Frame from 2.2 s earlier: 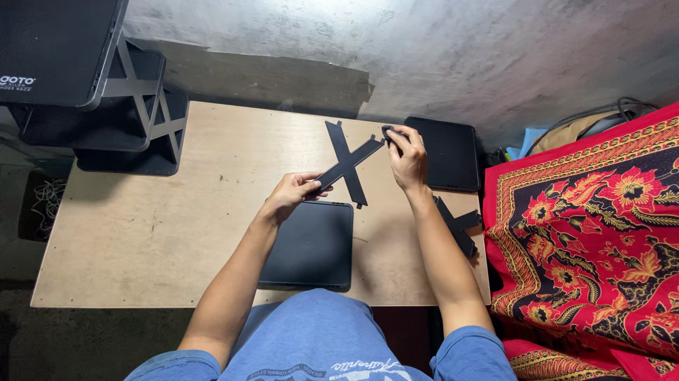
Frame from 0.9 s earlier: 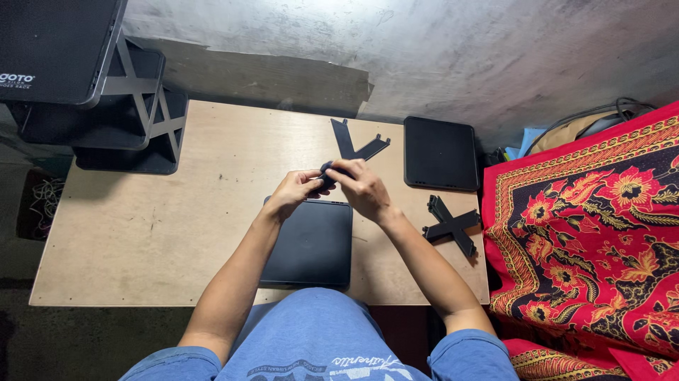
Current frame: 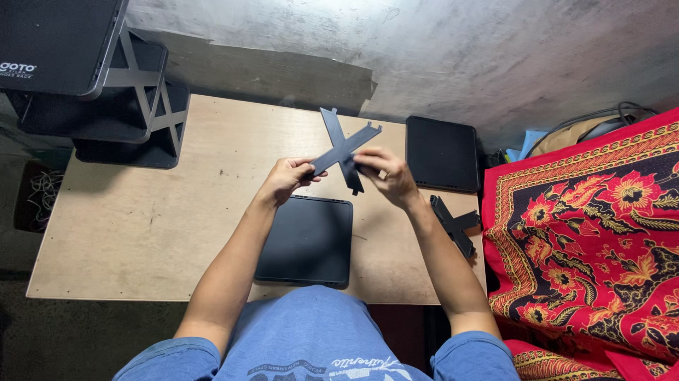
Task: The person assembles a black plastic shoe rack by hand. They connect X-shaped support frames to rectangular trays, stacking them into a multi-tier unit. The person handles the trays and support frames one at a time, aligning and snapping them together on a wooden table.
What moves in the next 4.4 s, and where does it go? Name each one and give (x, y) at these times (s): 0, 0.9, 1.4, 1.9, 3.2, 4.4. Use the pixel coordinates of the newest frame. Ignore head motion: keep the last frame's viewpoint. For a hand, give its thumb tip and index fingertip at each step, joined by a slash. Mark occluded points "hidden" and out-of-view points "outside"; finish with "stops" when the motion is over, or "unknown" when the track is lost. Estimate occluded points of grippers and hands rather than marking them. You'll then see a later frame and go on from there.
black X-shaped support frame: (343, 150) (354, 170) (360, 139) (364, 142) (345, 138) (339, 134)
small black wiping cloth: (361, 166) (362, 116) (375, 120) (393, 124) (349, 164) (347, 171)
left hand: (311, 165)/(321, 160) (328, 181)/(338, 175) (339, 172)/(343, 156) (348, 185)/(340, 142) (326, 160)/(321, 140) (319, 154)/(316, 134)
right hand: (364, 169)/(356, 158) (365, 121)/(364, 106) (363, 132)/(368, 121) (382, 134)/(388, 126) (347, 165)/(341, 155) (347, 180)/(343, 170)

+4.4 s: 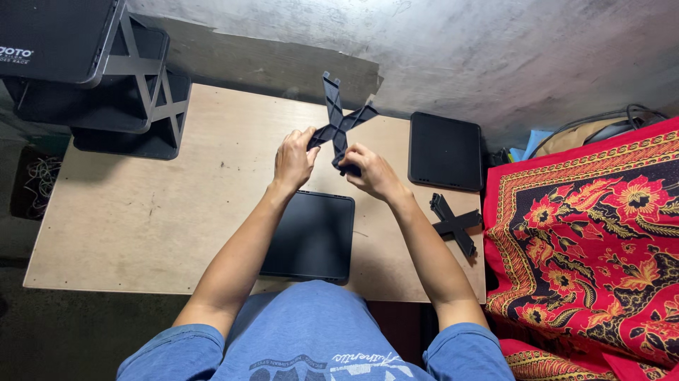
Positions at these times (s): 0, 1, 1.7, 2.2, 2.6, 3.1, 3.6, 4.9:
black X-shaped support frame: (338, 127) (344, 130) (350, 133) (347, 129) (342, 126) (352, 136) (336, 120) (339, 124)
small black wiping cloth: (347, 166) (344, 137) (359, 107) (345, 142) (357, 168) (351, 92) (349, 167) (348, 168)
left hand: (318, 148)/(314, 127) (324, 153)/(321, 133) (330, 155)/(329, 135) (327, 151)/(325, 131) (323, 148)/(318, 127) (332, 156)/(331, 135) (318, 143)/(313, 122) (320, 145)/(315, 124)
right hand: (346, 175)/(342, 165) (343, 152)/(339, 134) (359, 119)/(354, 103) (349, 153)/(346, 140) (356, 172)/(348, 161) (353, 109)/(349, 90) (350, 175)/(345, 164) (347, 177)/(343, 165)

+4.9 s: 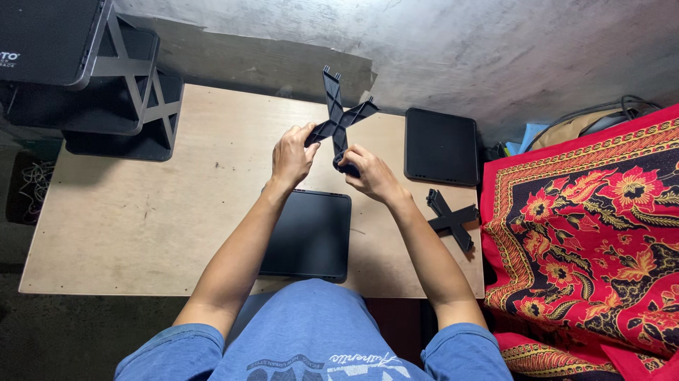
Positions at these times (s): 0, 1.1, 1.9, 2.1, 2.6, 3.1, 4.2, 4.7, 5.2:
black X-shaped support frame: (337, 123) (336, 124) (340, 128) (342, 130) (332, 145) (340, 153) (337, 152) (327, 134) (338, 145)
small black wiping cloth: (347, 167) (344, 155) (361, 139) (366, 140) (357, 151) (353, 110) (351, 112) (326, 185) (356, 112)
left hand: (319, 144)/(314, 123) (318, 146)/(313, 126) (331, 156)/(318, 138) (330, 154)/(318, 141) (300, 118)/(306, 120) (311, 122)/(315, 125) (310, 124)/(314, 126) (295, 109)/(300, 112) (306, 117)/(312, 119)
right hand: (347, 176)/(342, 164) (343, 165)/(340, 150) (345, 146)/(353, 123) (349, 147)/(358, 121) (345, 159)/(348, 136) (354, 119)/(353, 104) (352, 123)/(353, 106) (324, 189)/(315, 180) (360, 124)/(359, 107)

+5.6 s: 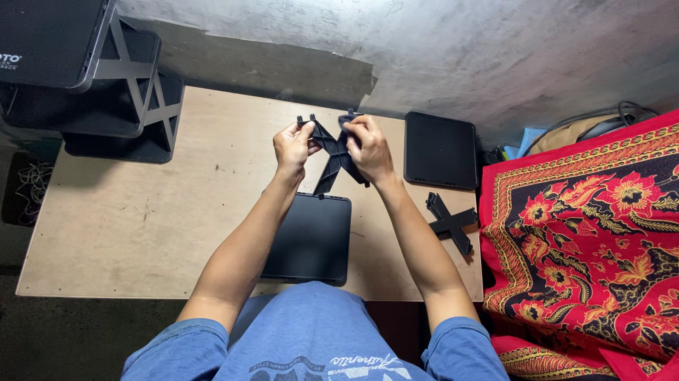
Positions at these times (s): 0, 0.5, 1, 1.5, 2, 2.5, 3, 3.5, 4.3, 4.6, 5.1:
black X-shaped support frame: (338, 152) (328, 144) (338, 153) (329, 144) (332, 148) (337, 153) (329, 144) (339, 153) (329, 151) (318, 158) (314, 160)
small black wiping cloth: (348, 124) (328, 181) (357, 114) (327, 172) (341, 150) (346, 125) (318, 185) (359, 114) (326, 189) (374, 140) (367, 171)
left hand: (312, 122)/(315, 125) (298, 117)/(303, 118) (309, 123)/(314, 125) (298, 116)/(303, 118) (303, 121)/(308, 122) (309, 123)/(314, 126) (296, 117)/(301, 119) (310, 124)/(315, 125) (296, 127)/(301, 128) (283, 139)/(287, 143) (274, 153)/(278, 155)
right hand: (348, 137)/(346, 126) (329, 190)/(321, 181) (357, 123)/(358, 108) (327, 183)/(320, 171) (344, 158)/(333, 145) (345, 137)/(343, 125) (322, 195)/(311, 185) (361, 125)/(359, 110) (330, 198)/(319, 190) (376, 149)/(373, 137) (362, 183)/(364, 161)

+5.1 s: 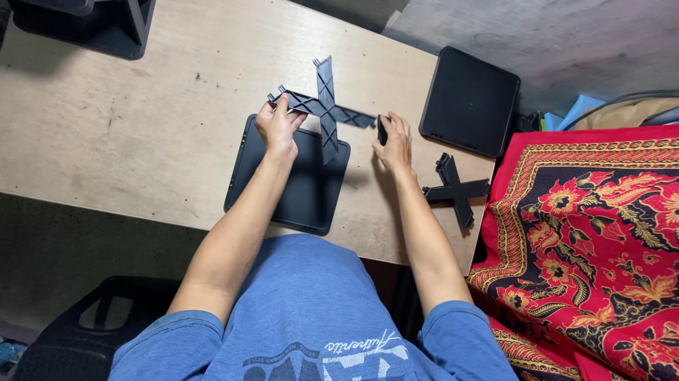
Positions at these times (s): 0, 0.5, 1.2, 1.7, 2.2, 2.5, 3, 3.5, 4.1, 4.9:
black X-shaped support frame: (328, 110) (354, 97) (307, 137) (295, 139) (295, 139) (298, 140) (301, 144) (302, 152) (300, 116) (316, 29)
small black wiping cloth: (382, 129) (378, 148) stops
black rectangular plastic tray: (289, 174) (289, 174) (289, 174) (289, 174) (289, 174) (289, 174) (289, 174) (289, 174) (287, 169) (299, 89)
left hand: (284, 95)/(288, 98) (317, 118)/(317, 118) (289, 141)/(295, 128) (284, 144)/(288, 139) (284, 145)/(287, 140) (283, 147)/(289, 143) (286, 150)/(293, 145) (287, 151)/(283, 155) (282, 124)/(287, 119) (266, 96)/(234, 79)
right hand: (375, 143)/(382, 118) (361, 117)/(357, 111) (321, 143)/(322, 137) (310, 144)/(309, 137) (310, 146)/(309, 138) (313, 147)/(308, 139) (315, 152)/(312, 143) (325, 161)/(324, 154) (340, 150)/(359, 136) (345, 115)/(346, 110)

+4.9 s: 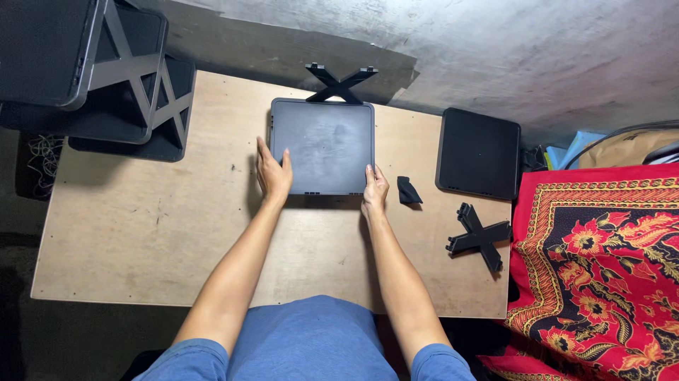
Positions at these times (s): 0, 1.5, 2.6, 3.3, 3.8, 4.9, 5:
small black wiping cloth: (408, 192) (408, 192) (408, 192) (431, 162) (381, 154) (421, 135) (409, 137)
black X-shaped support frame: (480, 237) (466, 235) (388, 172) (367, 154) (355, 158) (361, 152) (362, 152)
left hand: (287, 151)/(255, 137) (444, 240)/(446, 211) (374, 182)/(373, 173) (341, 176)/(346, 166) (325, 174)/(332, 167) (328, 170)/(335, 160) (330, 169)/(335, 160)
right hand: (368, 163)/(367, 156) (475, 249)/(475, 223) (411, 191)/(424, 169) (425, 174)/(430, 156) (384, 157)/(381, 145) (422, 138)/(427, 122) (409, 143)/(412, 126)

